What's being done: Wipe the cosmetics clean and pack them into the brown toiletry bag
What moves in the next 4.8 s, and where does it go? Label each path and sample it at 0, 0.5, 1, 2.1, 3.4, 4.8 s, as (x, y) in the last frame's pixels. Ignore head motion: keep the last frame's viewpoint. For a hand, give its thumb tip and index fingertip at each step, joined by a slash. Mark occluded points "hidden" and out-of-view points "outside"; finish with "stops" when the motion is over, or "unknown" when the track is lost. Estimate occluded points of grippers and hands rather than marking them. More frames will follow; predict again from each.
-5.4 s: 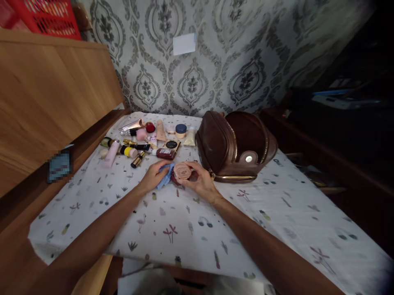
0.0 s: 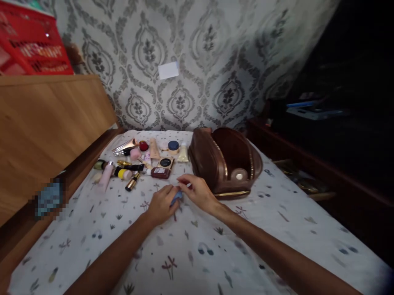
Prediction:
blue cleaning cloth: (177, 197) (171, 197) (162, 185) (153, 181) (156, 191) (144, 190)
dark red bottle with white cap: (160, 173) (158, 172) (156, 173) (161, 190) (164, 196) (164, 197)
left hand: (176, 198)/(181, 192) (170, 198)/(174, 195) (162, 187)/(162, 178) (154, 181)/(155, 179) (156, 191)/(158, 184) (143, 184)/(142, 182)
right hand: (180, 184)/(175, 182) (161, 176)/(161, 168) (163, 181)/(161, 171) (164, 197)/(163, 185) (162, 201)/(162, 188) (153, 186)/(155, 185)

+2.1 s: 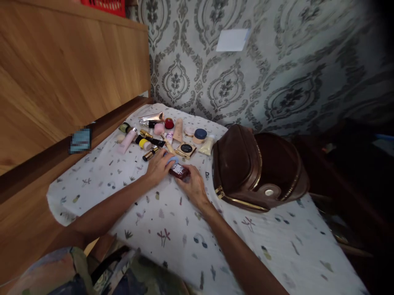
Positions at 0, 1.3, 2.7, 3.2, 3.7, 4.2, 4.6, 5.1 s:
blue cleaning cloth: (172, 160) (174, 170) (161, 164) (180, 160) (172, 177) (190, 177) (174, 183) (191, 185)
dark red bottle with white cap: (179, 170) (181, 177) (179, 178) (181, 173) (187, 175) (193, 181) (190, 183) (197, 184)
left hand: (174, 160)/(175, 158) (174, 170)/(177, 165) (163, 158)/(161, 156) (180, 160)/(183, 158) (170, 181)/(175, 182) (188, 177)/(195, 177) (170, 185)/(176, 186) (186, 186)/(194, 188)
right hand: (178, 177)/(181, 167) (176, 180)/(179, 169) (170, 164)/(172, 164) (186, 156)/(185, 158) (193, 163)/(193, 164) (200, 176)/(200, 170) (201, 176)/(200, 173) (197, 180)/(196, 171)

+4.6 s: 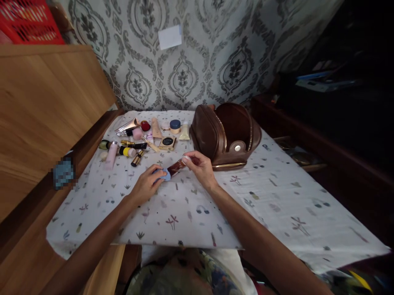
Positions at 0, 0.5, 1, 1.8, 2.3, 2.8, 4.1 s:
blue cleaning cloth: (164, 175) (177, 169) (169, 176) (165, 163) (165, 183) (164, 180) (173, 173)
dark red bottle with white cap: (176, 167) (181, 165) (179, 170) (175, 175) (181, 176) (179, 171) (184, 162)
left hand: (162, 177)/(167, 177) (173, 172)/(180, 170) (168, 177)/(174, 175) (168, 167)/(170, 162) (168, 184)/(166, 183) (174, 176)/(172, 168) (180, 158)/(177, 159)
right hand: (182, 158)/(183, 157) (181, 162)/(178, 157) (180, 161)/(181, 157) (178, 166)/(177, 160) (183, 167)/(182, 163) (185, 158)/(186, 158) (193, 155)/(193, 154)

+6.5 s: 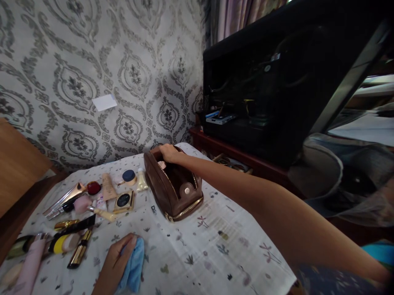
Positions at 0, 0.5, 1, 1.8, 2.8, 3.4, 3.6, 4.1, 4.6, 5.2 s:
blue cleaning cloth: (134, 265) (134, 266) (133, 267) (133, 266) (135, 259) (132, 258) (127, 248) hidden hidden (119, 205)
left hand: (137, 238)/(139, 246) (138, 239)/(138, 251) (136, 240)/(137, 251) (137, 237)/(139, 251) (137, 232)/(139, 244) (132, 230)/(132, 245) (124, 224)/(126, 234) (103, 217)/(107, 216) (96, 217)/(106, 208) (121, 205)/(121, 202)
right hand: (160, 159)/(160, 154) (159, 158)/(160, 153) (160, 159)/(161, 154) (155, 190)/(155, 177) (156, 229)/(146, 224) (137, 232)/(134, 234) (139, 233)/(135, 231) (139, 238)/(134, 240) (141, 240)/(135, 243) (139, 240)/(135, 243)

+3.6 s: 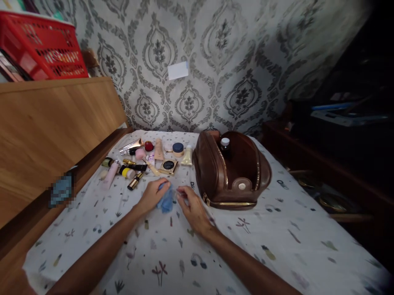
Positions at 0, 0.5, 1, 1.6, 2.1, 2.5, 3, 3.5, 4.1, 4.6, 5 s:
blue cleaning cloth: (166, 199) hidden hidden (166, 167) (166, 171) (187, 162) (180, 164) (172, 165) (149, 164) (131, 164) (129, 170)
pale yellow cream tube: (187, 157) (187, 157) (187, 157) (187, 157) (187, 157) (189, 156) (188, 164) (188, 173) stops
left hand: (169, 182)/(167, 190) (153, 169)/(155, 171) (149, 167)/(156, 164) (168, 167)/(167, 166) (164, 172)/(168, 166) (188, 163)/(187, 155) (184, 158)/(184, 156) (172, 166)/(171, 163) (161, 163)/(164, 159) (129, 164)/(134, 161) unknown
right hand: (179, 195)/(176, 191) (177, 199)/(173, 198) (178, 201)/(174, 200) stops

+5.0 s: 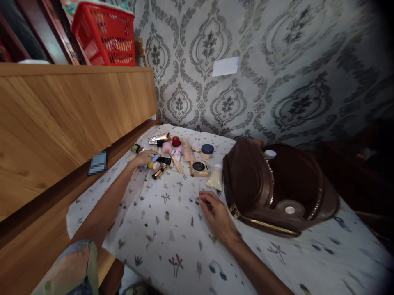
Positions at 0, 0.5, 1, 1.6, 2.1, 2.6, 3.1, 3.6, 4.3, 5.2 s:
blue cleaning cloth: (156, 160) (152, 166) (151, 174) (170, 162) (175, 159) (180, 158) (183, 159) (191, 168) (192, 186) (188, 186)
small bottle with yellow band: (156, 168) (157, 171) (157, 175) hidden hidden hidden hidden hidden (169, 166) (169, 166)
small pink patterned tube: (177, 154) (177, 154) (177, 154) (177, 154) (177, 154) (182, 157) (189, 160) (197, 164) (203, 183) (201, 200)
right hand: (200, 199)/(197, 201) (200, 200)/(196, 202) (200, 200)/(196, 202) (202, 203)/(197, 203) (200, 201)/(197, 203) (200, 201)/(196, 202) (201, 201)/(198, 202) (203, 199)/(200, 195) (206, 197)/(206, 186) (202, 203)/(203, 200)

